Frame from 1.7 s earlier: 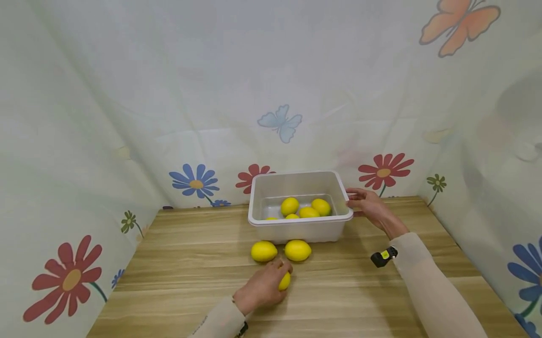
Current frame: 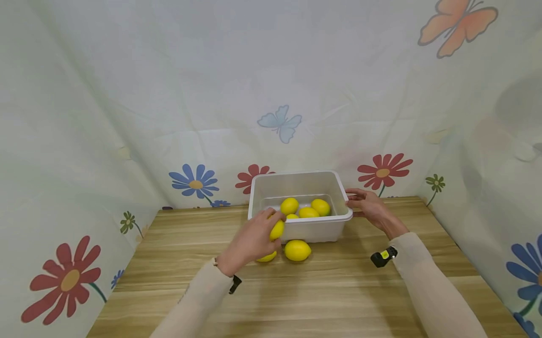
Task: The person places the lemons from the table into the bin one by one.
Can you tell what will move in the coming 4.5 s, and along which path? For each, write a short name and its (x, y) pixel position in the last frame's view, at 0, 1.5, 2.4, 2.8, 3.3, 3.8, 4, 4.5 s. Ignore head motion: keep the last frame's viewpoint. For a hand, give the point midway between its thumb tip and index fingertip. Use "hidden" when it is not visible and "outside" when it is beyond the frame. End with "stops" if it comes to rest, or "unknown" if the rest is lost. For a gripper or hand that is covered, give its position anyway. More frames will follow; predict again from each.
yellow lemon: (275, 229) (276, 184) (275, 178) (275, 180) (271, 208) stops
left hand: (278, 230) (278, 187) (276, 181) (276, 182) (276, 184) stops

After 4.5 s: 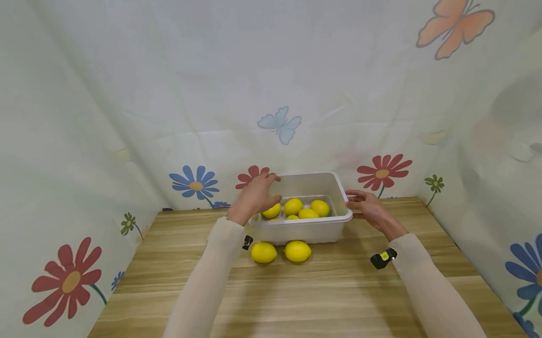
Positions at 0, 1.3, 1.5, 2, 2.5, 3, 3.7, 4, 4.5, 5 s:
yellow lemon: (263, 253) (263, 253) (263, 253) (263, 253) (265, 253) (266, 253) (266, 256) (267, 263) (266, 268) (266, 263)
left hand: (276, 189) (273, 222) (270, 229) (266, 247) (267, 250) (267, 250) (267, 254) (267, 259) (265, 267) (267, 262)

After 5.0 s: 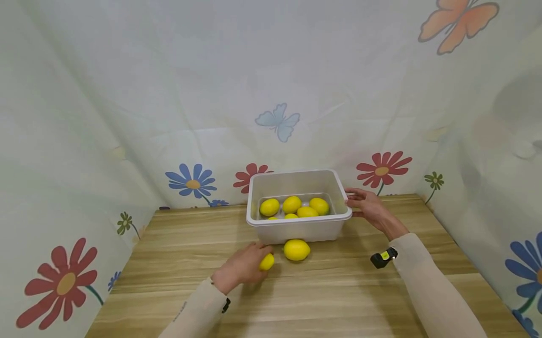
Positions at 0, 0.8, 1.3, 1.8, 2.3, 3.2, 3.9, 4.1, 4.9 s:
yellow lemon: (265, 262) (266, 248) (264, 235) (271, 219) (273, 207) (275, 191) (279, 188) (278, 188) (273, 197)
left hand: (265, 261) (267, 250) (265, 237) (272, 220) (275, 208) (275, 194) (278, 191) (278, 192) (275, 197)

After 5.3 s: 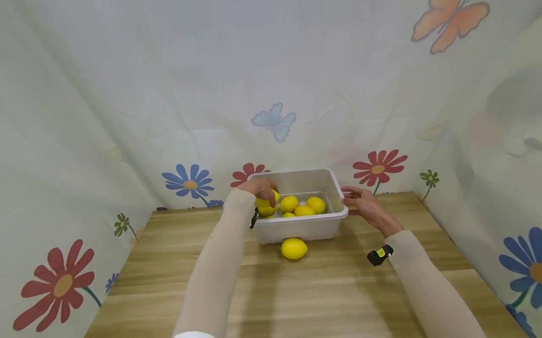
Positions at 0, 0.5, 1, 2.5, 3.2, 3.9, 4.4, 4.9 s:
left hand: (271, 199) (274, 196) (276, 194) (281, 201) (291, 219) (295, 241) (296, 246) (295, 252)

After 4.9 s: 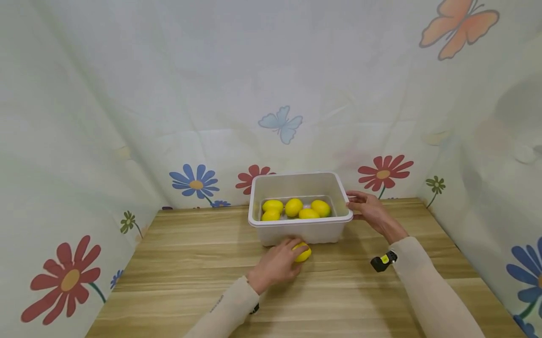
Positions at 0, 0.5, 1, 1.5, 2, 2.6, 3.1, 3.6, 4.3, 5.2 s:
yellow lemon: (300, 252) (300, 251) (300, 254) (299, 274) (299, 273) (299, 259) (294, 239) (290, 222) (292, 199) (290, 188)
left hand: (299, 254) (299, 257) (299, 259) (297, 273) (298, 273) (298, 259) (293, 241) (291, 222) (291, 202) (288, 192)

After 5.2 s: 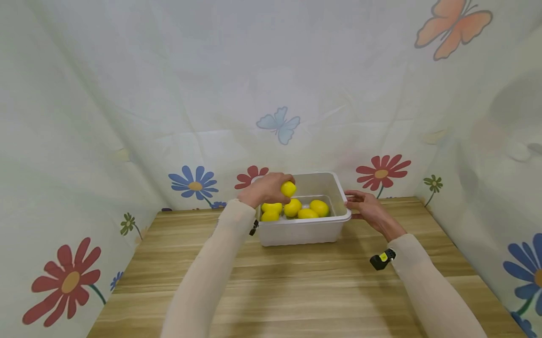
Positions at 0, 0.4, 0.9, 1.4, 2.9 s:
yellow lemon: (288, 189) (289, 189) (291, 190) (290, 198) (289, 213)

